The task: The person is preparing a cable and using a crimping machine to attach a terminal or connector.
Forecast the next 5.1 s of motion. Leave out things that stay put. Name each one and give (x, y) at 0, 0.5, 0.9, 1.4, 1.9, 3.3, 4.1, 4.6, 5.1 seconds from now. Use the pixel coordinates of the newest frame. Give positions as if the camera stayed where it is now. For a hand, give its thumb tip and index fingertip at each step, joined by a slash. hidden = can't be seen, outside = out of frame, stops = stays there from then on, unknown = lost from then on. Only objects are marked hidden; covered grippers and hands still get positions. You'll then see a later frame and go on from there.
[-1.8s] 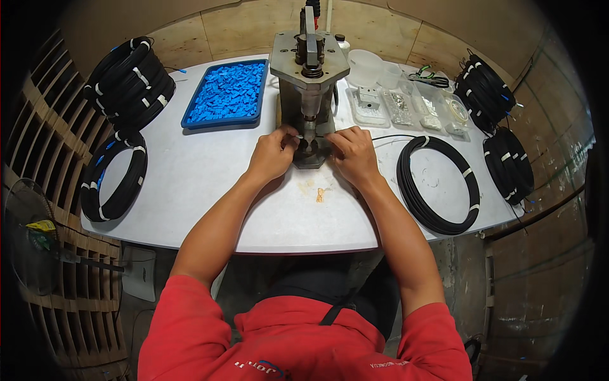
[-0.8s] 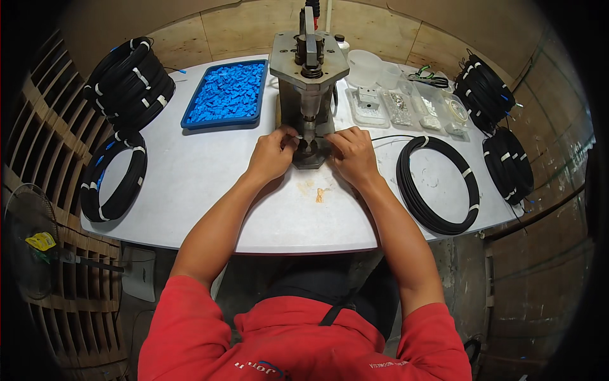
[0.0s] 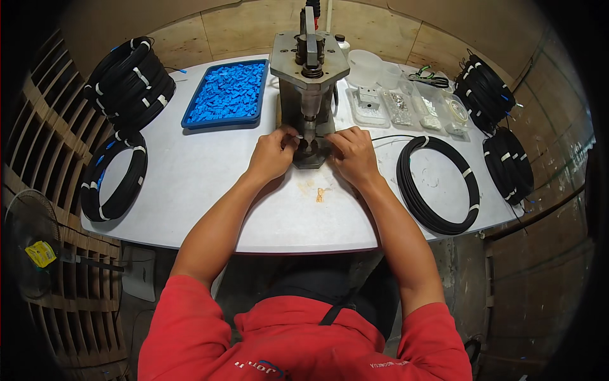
black cable with white connector tip: (308, 138) (309, 138) (309, 137) (309, 138) (309, 138) (308, 138) (308, 137) (311, 145) (312, 151)
left hand: (293, 141)/(294, 136) (293, 141)/(294, 136) (293, 141)/(294, 136) (295, 141)/(294, 137) (295, 141)/(294, 136) (295, 141)/(294, 136) (294, 141)/(295, 136) (299, 150)/(296, 146) (302, 154)/(299, 149)
right hand: (336, 150)/(328, 138) (336, 150)/(327, 138) (336, 150)/(328, 138) (336, 150)/(327, 138) (335, 151)/(327, 139) (335, 152)/(327, 138) (336, 150)/(329, 137) (337, 153)/(332, 145) (334, 157)/(333, 151)

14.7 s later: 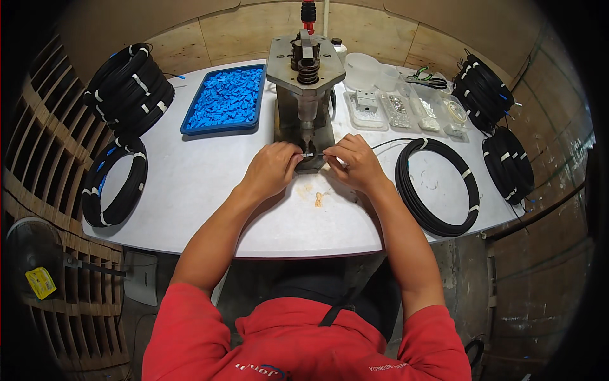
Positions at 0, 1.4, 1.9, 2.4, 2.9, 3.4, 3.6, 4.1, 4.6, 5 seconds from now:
black cable with white connector tip: (311, 155) (310, 156) (310, 156) (310, 157) (310, 156) (311, 155) (311, 154) (362, 117) (419, 58) (412, 57)
left hand: (299, 157)/(297, 155) (300, 158)/(297, 156) (300, 157)/(297, 157) (299, 157)/(297, 156) (301, 160)/(298, 157) (300, 158)/(297, 156) (300, 156)/(297, 156) (306, 158)/(305, 152) (372, 149)/(369, 147) (403, 76)/(399, 77)
right hand: (328, 160)/(328, 155) (329, 161)/(326, 155) (327, 160)/(327, 156) (327, 160)/(328, 157) (327, 160)/(328, 157) (326, 160)/(327, 157) (326, 161)/(327, 156) (365, 125)/(370, 118) (413, 74)/(402, 74) (409, 76)/(408, 72)

